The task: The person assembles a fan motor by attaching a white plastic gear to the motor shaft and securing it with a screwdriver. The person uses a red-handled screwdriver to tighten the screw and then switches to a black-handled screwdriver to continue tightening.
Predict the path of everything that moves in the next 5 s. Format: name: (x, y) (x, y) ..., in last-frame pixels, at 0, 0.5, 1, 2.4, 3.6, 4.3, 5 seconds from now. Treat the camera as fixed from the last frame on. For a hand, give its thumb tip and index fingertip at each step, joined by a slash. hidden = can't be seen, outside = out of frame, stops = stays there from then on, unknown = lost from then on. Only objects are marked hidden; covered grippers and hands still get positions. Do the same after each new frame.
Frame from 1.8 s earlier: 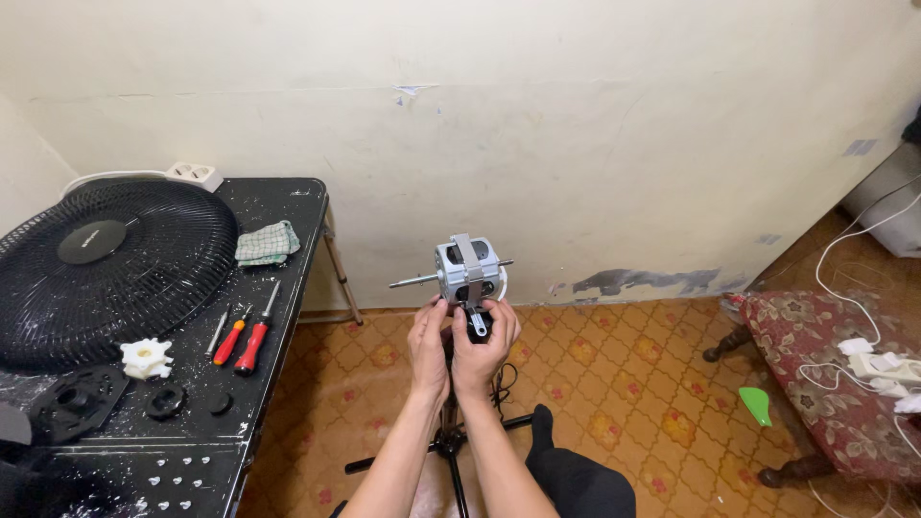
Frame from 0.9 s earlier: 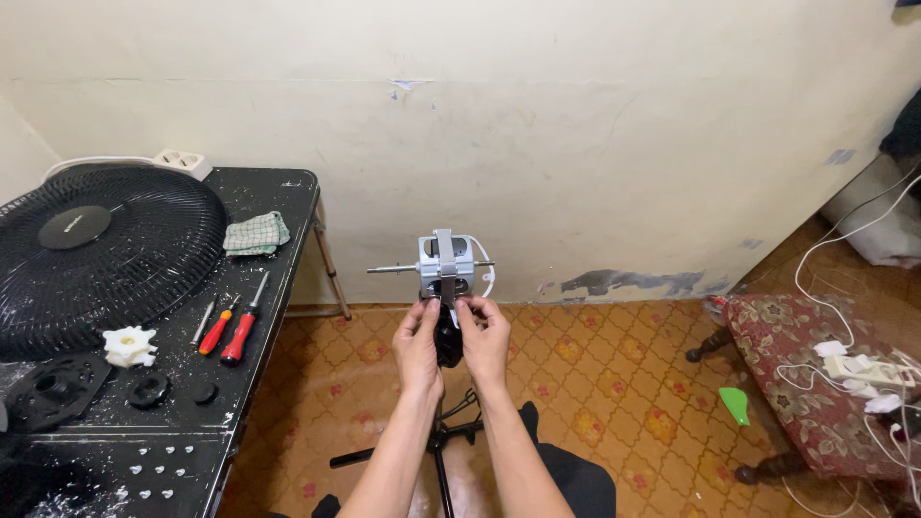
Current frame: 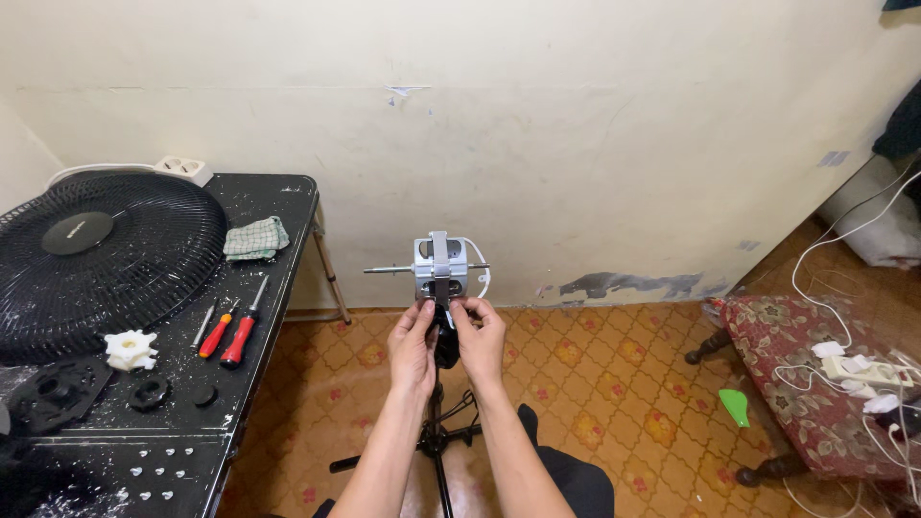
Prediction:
small red and orange screwdriver: (217, 332) (217, 332) (217, 332) (217, 332) (211, 327) (336, 330) (396, 324)
left hand: (427, 306)/(429, 301) (426, 304)/(432, 303) (428, 306)/(434, 302) (398, 307)/(429, 307) (216, 334)/(203, 332) (329, 328)/(354, 326) (391, 326)/(410, 316)
right hand: (454, 304)/(452, 304) (453, 306)/(451, 306) (453, 307)/(452, 306) (442, 308)/(468, 304) (435, 306)/(462, 297) stops

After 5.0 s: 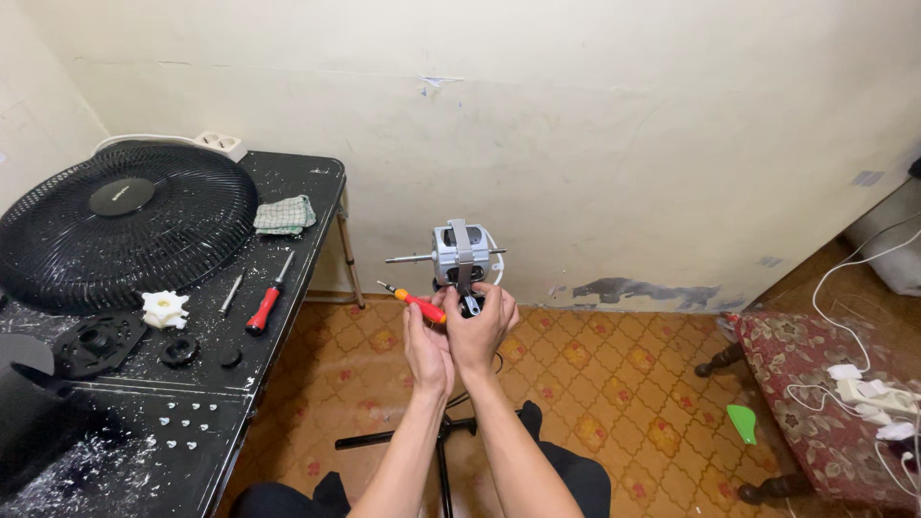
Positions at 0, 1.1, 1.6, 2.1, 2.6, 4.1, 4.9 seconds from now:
small red and orange screwdriver: (416, 304) (421, 298) (419, 294) (431, 289) (524, 309) (505, 316) (501, 322)
left hand: (410, 305)/(429, 297) (415, 301)/(432, 293) (415, 300)/(431, 292) (390, 306)/(423, 285) (390, 283)/(419, 280) (452, 308)/(431, 290) (452, 306)/(433, 292)
right hand: (450, 293)/(474, 289) (483, 295)/(480, 287) (447, 326)/(445, 299) (454, 311)/(460, 289) (541, 328)/(546, 309) (525, 318)/(526, 317) (504, 331)/(503, 313)

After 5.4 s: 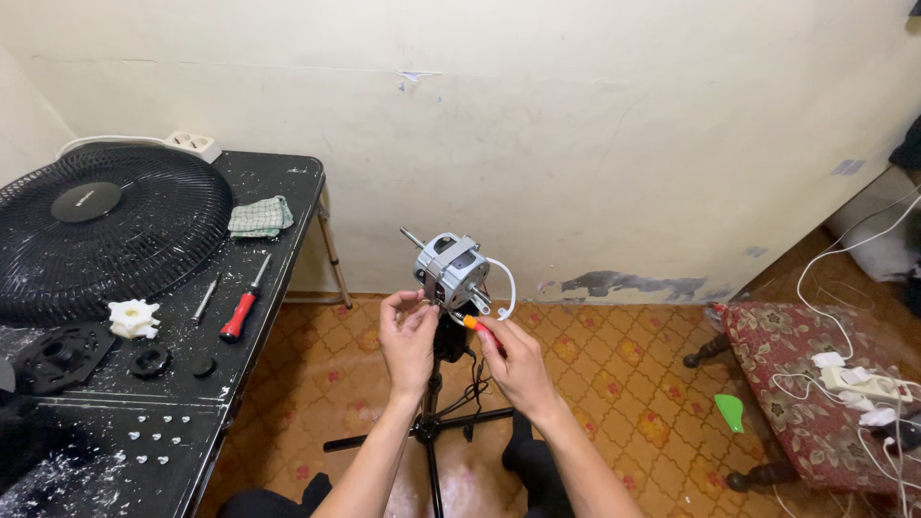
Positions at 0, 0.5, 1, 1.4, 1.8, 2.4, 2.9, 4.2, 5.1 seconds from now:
small red and orange screwdriver: (476, 327) (476, 330) (485, 321) (482, 320) (489, 323) (497, 315) (506, 308) (491, 315) (487, 309)
left hand: (432, 309)/(414, 294) (436, 311)/(418, 297) (441, 311)/(420, 299) (445, 312)/(424, 300) (451, 308)/(425, 303) (455, 306)/(430, 311) (455, 305)/(433, 312) (447, 305)/(425, 300) (449, 304)/(428, 308)
right hand: (482, 335)/(480, 320) (475, 342)/(486, 328) (482, 321)/(487, 311) (484, 327)/(490, 312) (490, 333)/(495, 321) (504, 325)/(506, 308) (529, 322)/(539, 295) (501, 338)/(507, 310) (507, 326)/(499, 303)

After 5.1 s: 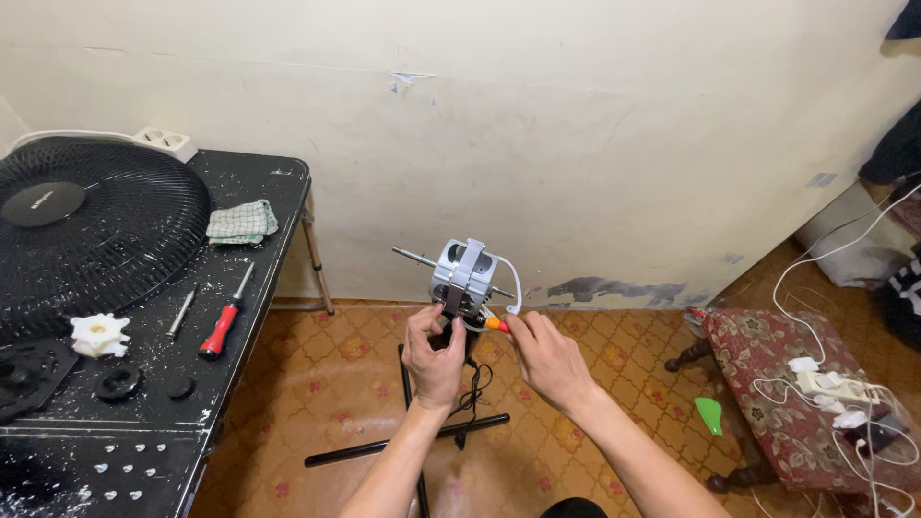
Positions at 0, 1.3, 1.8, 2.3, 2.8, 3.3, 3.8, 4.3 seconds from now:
small red and orange screwdriver: (498, 325) (493, 327) (493, 334) (495, 334) (484, 334) (481, 341) (484, 343) (478, 336)
left hand: (457, 319)/(437, 324) (452, 319)/(430, 324) (449, 318)/(427, 323) (449, 319)/(425, 322) (447, 315)/(429, 296) (446, 315)/(431, 299) (443, 315)/(430, 303) (454, 318)/(436, 318)
right hand: (519, 342)/(510, 318) (507, 340)/(497, 313) (489, 347)/(493, 328) (486, 334)/(489, 327) (481, 339)/(485, 322) (473, 344)/(483, 338) (472, 346)/(481, 337) (473, 341)/(492, 339)

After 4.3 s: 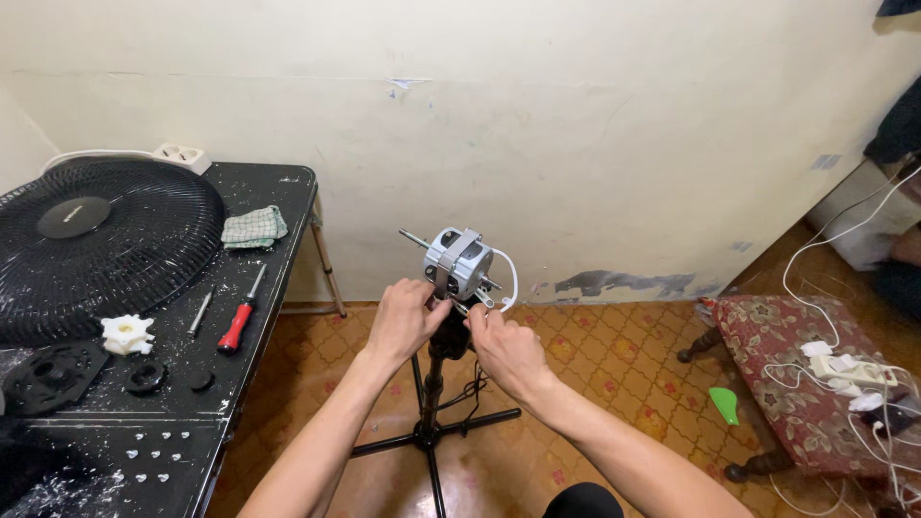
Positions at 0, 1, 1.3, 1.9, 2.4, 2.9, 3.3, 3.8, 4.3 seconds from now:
silver fan motor on black stand: (458, 263) (449, 272) (449, 272) (438, 268) (434, 262) (430, 259) (429, 259) (437, 271) (437, 233)
small red and orange screwdriver: (466, 314) (479, 328) (431, 341) (219, 297) (202, 305) (203, 303) (207, 315) stops
left hand: (448, 303)/(432, 303) (449, 335)/(438, 332) (437, 367)/(432, 348) (222, 315)/(209, 304) (207, 318)/(196, 313) (209, 303)/(197, 302) (413, 346)/(380, 300) (462, 336)/(426, 313) (441, 332)/(432, 270)
right hand: (468, 324)/(487, 321) (477, 335)/(477, 321) (428, 332)/(433, 321) (434, 302)/(429, 250) (431, 290)/(428, 245) (425, 288)/(421, 241) (446, 291)/(423, 240) (449, 290)/(427, 240) (434, 255)/(437, 206)

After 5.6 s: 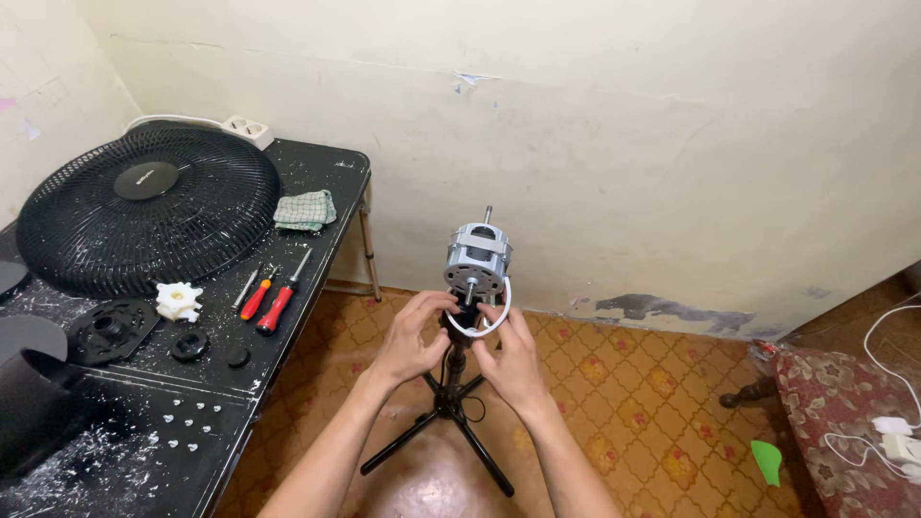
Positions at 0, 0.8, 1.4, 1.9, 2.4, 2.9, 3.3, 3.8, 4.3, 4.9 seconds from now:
left hand: (444, 332)/(451, 309) (476, 280)/(500, 246) (468, 286)/(496, 244) (473, 289)/(454, 205) (480, 243)/(474, 224) (467, 241)/(468, 227) (455, 239)/(460, 225) (447, 239)/(456, 222) (448, 241)/(455, 227) (375, 256)/(376, 241)
right hand: (480, 339)/(482, 306) (492, 322)/(487, 309) (530, 293)/(526, 283) (494, 281)/(520, 216) (475, 282)/(496, 230) (469, 283)/(491, 232) (470, 280)/(488, 231) (467, 277)/(485, 229) (469, 280)/(486, 233) (494, 283)/(499, 232)

